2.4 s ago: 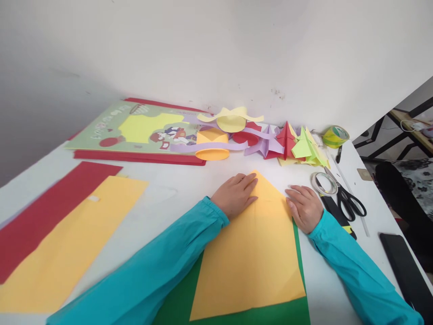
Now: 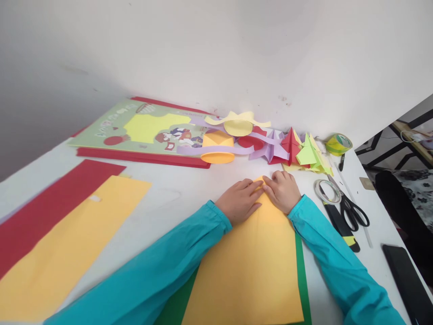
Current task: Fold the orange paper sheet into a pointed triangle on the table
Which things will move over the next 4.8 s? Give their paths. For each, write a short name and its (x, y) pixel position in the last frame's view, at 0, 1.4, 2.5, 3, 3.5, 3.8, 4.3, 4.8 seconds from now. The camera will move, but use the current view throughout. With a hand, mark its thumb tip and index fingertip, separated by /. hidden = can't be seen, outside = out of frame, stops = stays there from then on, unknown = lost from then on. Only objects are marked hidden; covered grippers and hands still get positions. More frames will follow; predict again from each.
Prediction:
right hand: (263, 185)/(263, 177) (265, 190)/(265, 181) (269, 192)/(267, 184) (273, 196)/(271, 189) (274, 197)/(272, 190) (277, 196)/(273, 190) (278, 196)/(273, 191) (282, 200)/(277, 196)

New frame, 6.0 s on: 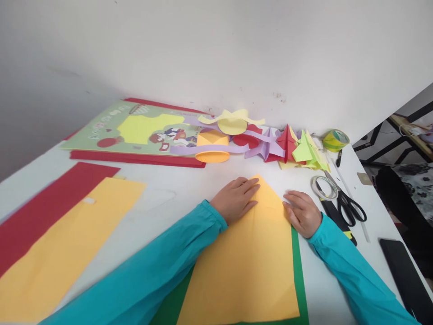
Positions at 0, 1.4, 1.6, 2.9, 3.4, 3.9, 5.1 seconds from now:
right hand: (289, 208)/(281, 205) (293, 213)/(287, 215) (293, 213)/(287, 215) (261, 183)/(258, 174) (259, 183)/(258, 173) (261, 185)/(260, 178) (257, 187)/(258, 175)

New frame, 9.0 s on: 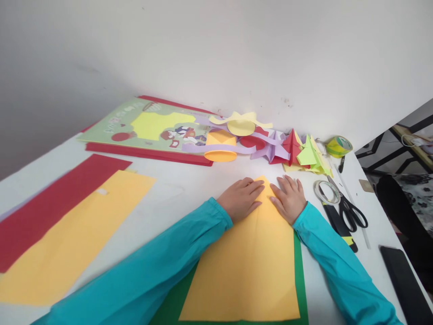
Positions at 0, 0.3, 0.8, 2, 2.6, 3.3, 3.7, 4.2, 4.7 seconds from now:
right hand: (271, 196)/(270, 185) (272, 197)/(271, 186) (276, 201)/(275, 191) (287, 206)/(282, 203) (290, 209)/(285, 208) (296, 215)/(289, 215) (271, 212)/(268, 198) (268, 200)/(265, 196) (260, 197)/(260, 188)

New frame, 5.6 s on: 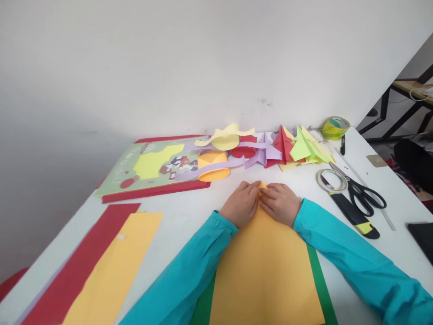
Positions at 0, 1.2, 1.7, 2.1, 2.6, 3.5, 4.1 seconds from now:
left hand: (257, 198)/(260, 195) (250, 197)/(258, 193) (250, 198)/(259, 195) (250, 198)/(257, 197) (243, 202)/(254, 199) (233, 215)/(242, 213) (222, 223)/(234, 220)

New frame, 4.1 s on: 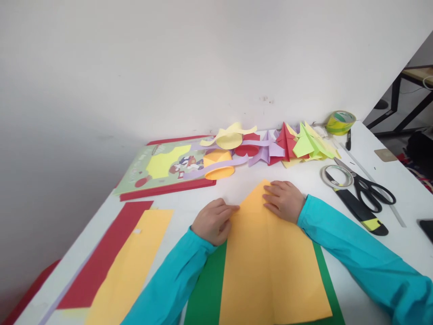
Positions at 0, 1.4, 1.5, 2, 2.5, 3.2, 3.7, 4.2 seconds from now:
left hand: (227, 219)/(238, 216) (231, 210)/(236, 214) (239, 207)/(246, 208) (257, 193)/(265, 188) (258, 194)/(265, 186) stops

